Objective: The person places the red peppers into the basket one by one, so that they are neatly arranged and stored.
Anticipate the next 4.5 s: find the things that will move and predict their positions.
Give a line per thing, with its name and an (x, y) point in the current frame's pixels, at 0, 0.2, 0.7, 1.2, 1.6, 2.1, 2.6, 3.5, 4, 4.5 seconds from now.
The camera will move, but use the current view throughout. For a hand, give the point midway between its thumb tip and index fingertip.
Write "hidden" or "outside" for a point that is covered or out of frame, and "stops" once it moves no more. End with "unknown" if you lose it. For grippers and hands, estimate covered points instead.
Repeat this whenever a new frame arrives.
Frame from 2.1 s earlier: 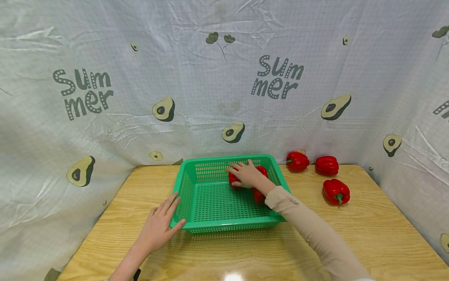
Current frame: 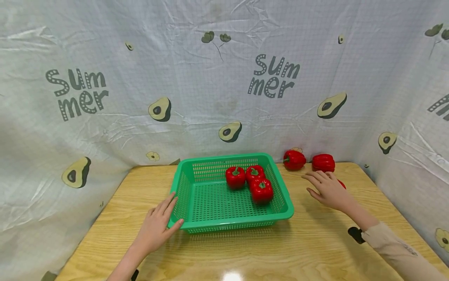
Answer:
red bell pepper: (335, 188) (335, 188) (335, 188) (332, 190) (332, 190) (332, 190) (331, 190) (323, 185) (316, 182) (302, 176)
right hand: (302, 183) (309, 183) (320, 189) (323, 192) (323, 195) (324, 195) (323, 195) (315, 188) (307, 186) (293, 182)

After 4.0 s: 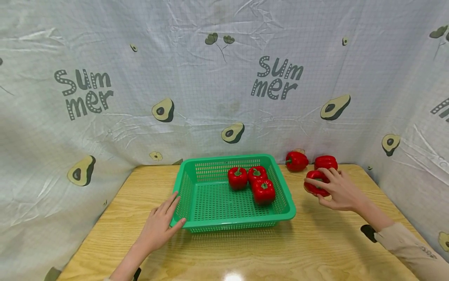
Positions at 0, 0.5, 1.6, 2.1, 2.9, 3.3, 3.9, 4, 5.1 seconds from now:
red bell pepper: (318, 183) (304, 178) (269, 170) (253, 174) (241, 182) (241, 183) (241, 186) (240, 187) (241, 193)
right hand: (309, 188) (295, 183) (257, 179) (243, 179) (231, 188) (231, 190) (231, 192) (231, 194) (232, 197)

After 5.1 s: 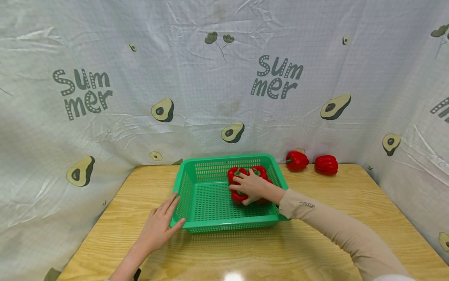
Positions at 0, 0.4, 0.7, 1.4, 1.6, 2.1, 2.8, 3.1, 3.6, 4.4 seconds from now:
right hand: (232, 196) (232, 195) (233, 196) (237, 191) (243, 188) (270, 174) (291, 161) (293, 158) (291, 160) (289, 163)

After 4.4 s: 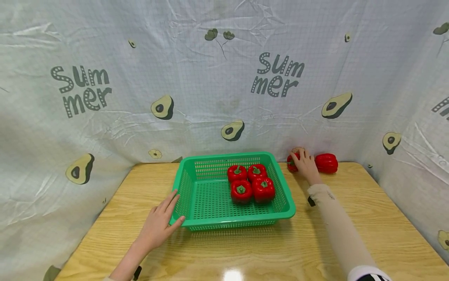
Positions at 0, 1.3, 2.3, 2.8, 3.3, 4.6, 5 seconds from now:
red bell pepper: (297, 162) (300, 167) (298, 170) (295, 171) (289, 169) (240, 166) (227, 167)
right hand: (289, 161) (291, 167) (289, 171) (285, 175) (277, 174) (229, 174) (217, 170)

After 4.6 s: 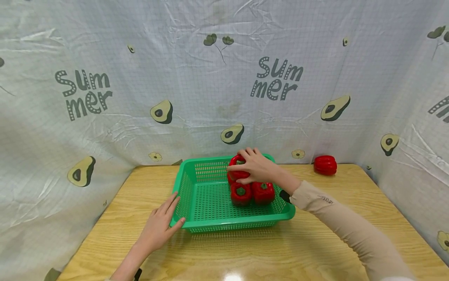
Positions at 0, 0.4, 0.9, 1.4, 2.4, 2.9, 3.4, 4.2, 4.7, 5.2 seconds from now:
red bell pepper: (240, 168) (228, 169) (221, 172) (219, 175) (218, 179) stops
right hand: (229, 176) (217, 172) (211, 173) (208, 176) (208, 183) (209, 180) (214, 176) (251, 169) (283, 169) (307, 168)

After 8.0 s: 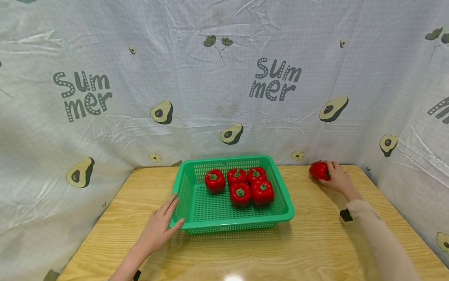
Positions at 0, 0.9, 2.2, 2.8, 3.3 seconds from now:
red bell pepper: (321, 172) (321, 177) (301, 179) (276, 179) (246, 181)
right hand: (319, 171) (318, 177) (295, 179) (264, 182) (235, 185)

